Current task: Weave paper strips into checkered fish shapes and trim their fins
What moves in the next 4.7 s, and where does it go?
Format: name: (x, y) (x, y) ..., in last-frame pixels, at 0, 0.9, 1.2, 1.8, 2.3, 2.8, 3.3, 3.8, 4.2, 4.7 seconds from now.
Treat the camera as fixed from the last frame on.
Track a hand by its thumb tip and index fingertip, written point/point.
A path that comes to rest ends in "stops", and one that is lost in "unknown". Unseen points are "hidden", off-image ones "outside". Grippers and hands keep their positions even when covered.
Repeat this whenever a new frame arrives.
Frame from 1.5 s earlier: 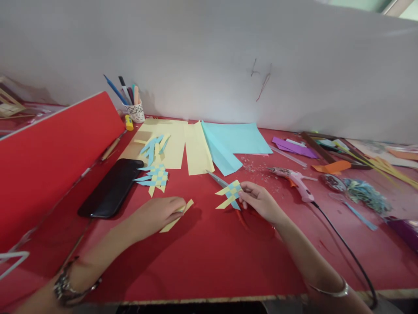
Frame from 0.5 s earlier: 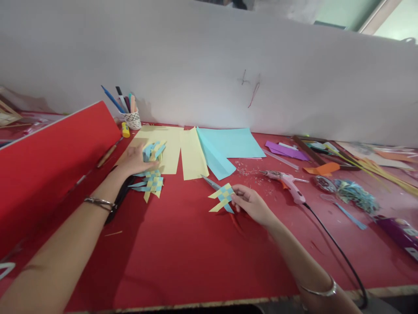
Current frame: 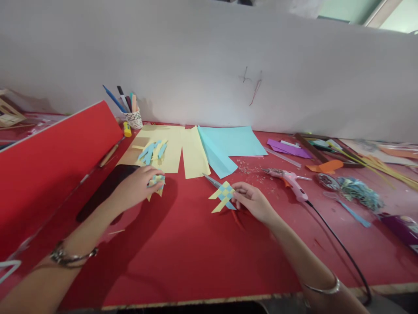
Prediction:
woven blue and yellow paper fish: (225, 194) (220, 199) (219, 198) (178, 182) (155, 180) (156, 181) (155, 181) stops
red and yellow handled scissors: (217, 185) (217, 185) (217, 185) (217, 185) (217, 185) (233, 196) (235, 198) (223, 195) (194, 185) (193, 186)
left hand: (163, 178)/(161, 176) (213, 200)/(211, 210) (211, 199)/(209, 212) (169, 188)/(163, 202) (151, 188)/(138, 207) (144, 189)/(140, 203) (149, 189)/(148, 201) (179, 209)/(180, 216) (188, 202)/(190, 191) (180, 196)/(184, 191)
right hand: (232, 195)/(230, 192) (231, 196)/(225, 199) (225, 198)/(227, 211) (230, 195)/(230, 207) (231, 196)/(229, 207) (240, 203)/(240, 197) (245, 203)/(247, 203) (233, 202)/(233, 202) (202, 184)/(201, 187) (214, 167)/(211, 161)

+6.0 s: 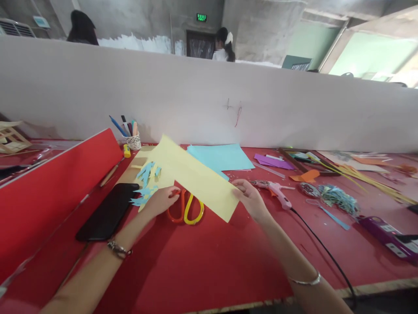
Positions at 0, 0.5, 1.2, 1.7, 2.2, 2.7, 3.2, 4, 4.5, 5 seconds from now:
creased yellow paper sheet: (193, 175) (177, 190) (209, 236) (215, 237) (210, 232) (213, 227) (207, 252) (193, 260) (185, 260) (193, 239)
left hand: (177, 194)/(180, 194) (115, 166)/(145, 162) (201, 204)/(202, 209) (201, 198)/(198, 206) (199, 196)/(199, 203) (182, 187)/(185, 178) (187, 233)/(183, 246) (175, 254)/(164, 272) unknown
right hand: (233, 188)/(234, 187) (222, 205)/(227, 205) (216, 204)/(212, 203) (215, 203)/(201, 209) (215, 201)/(195, 216) (205, 213)/(202, 222) (208, 240)/(223, 251) (229, 243)/(231, 254) (214, 250)/(212, 243) (229, 234)/(246, 245)

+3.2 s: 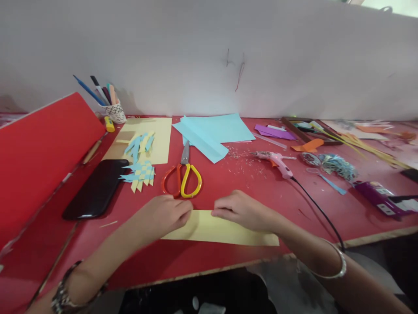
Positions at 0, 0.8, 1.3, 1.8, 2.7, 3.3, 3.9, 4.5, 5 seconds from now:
creased yellow paper sheet: (209, 228) (197, 238) (189, 240) (200, 216) (213, 229) (210, 226) (210, 229) (213, 221) (214, 215)
left hand: (186, 207)/(183, 219) (174, 227)/(165, 243) unknown
right hand: (209, 212)/(224, 222) (231, 215)/(233, 224) (216, 222)/(213, 215) (231, 206)/(249, 215) (205, 174)/(217, 177) (208, 178)/(213, 177) (206, 180)/(214, 178) (209, 174)/(211, 174) (218, 165)/(219, 164)

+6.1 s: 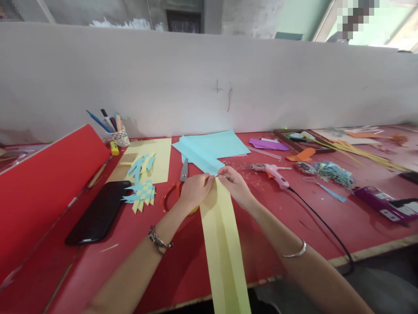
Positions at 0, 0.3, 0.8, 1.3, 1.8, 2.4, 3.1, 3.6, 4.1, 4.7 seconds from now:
left hand: (213, 178)/(211, 186) (214, 174)/(211, 188) (210, 177)/(204, 190) (207, 175)/(197, 189) (209, 180)/(206, 192) (205, 183)/(193, 193) (198, 176)/(188, 188) (195, 175)/(187, 188) (196, 176)/(188, 188) (199, 179)/(191, 190)
right hand: (218, 176)/(219, 175) (217, 176)/(218, 176) (214, 179)/(214, 180) (215, 179)/(216, 180) (219, 174)/(221, 172) (210, 187)/(220, 187) (217, 180)/(226, 188) (216, 180)/(225, 188) stops

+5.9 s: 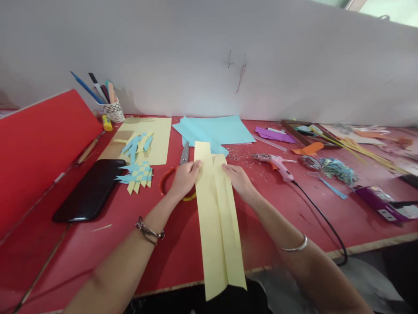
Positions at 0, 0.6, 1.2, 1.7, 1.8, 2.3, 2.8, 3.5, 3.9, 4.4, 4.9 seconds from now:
creased yellow paper sheet: (218, 217) (218, 212) (212, 204) (211, 196) (216, 199) (213, 189) (217, 188) (218, 188) (218, 181) (219, 174) (217, 164)
left hand: (200, 162)/(195, 174) (202, 162)/(195, 174) (200, 162)/(196, 173) (195, 159)/(192, 171) (199, 161)/(195, 173) (201, 163)/(195, 175) (204, 165)/(196, 176) (198, 160)/(189, 173) (206, 168)/(201, 176) (195, 161)/(187, 173) (207, 167)/(198, 177)

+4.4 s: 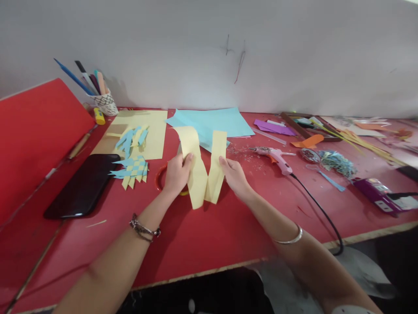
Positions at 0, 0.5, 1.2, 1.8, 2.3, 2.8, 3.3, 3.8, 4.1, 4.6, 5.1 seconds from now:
creased yellow paper sheet: (216, 167) (215, 157) (226, 147) (229, 145) (220, 146) (217, 150) (214, 155) (186, 196) (188, 205) (202, 225) (197, 214)
long yellow paper strip: hidden hidden (179, 150) (192, 147) (86, 154) (55, 157) (46, 164) (44, 185) stops
left hand: (192, 155)/(183, 167) (204, 161)/(195, 171) (194, 154)/(184, 170) (193, 161)/(192, 156) (19, 168)/(16, 156) (2, 201)/(10, 186) (51, 185)/(55, 182) (173, 155)/(176, 158) (177, 145)/(182, 155) (210, 177)/(199, 192) (184, 158)/(184, 180)
right hand: (218, 157)/(226, 171) (218, 159)/(224, 171) (226, 153)/(237, 166) (229, 151)/(239, 165) (221, 157)/(234, 169) (218, 159)/(230, 170) (216, 161)/(228, 170) (197, 203)/(213, 206) (196, 200)/(206, 206) (206, 165)/(216, 178) (196, 173)/(183, 199)

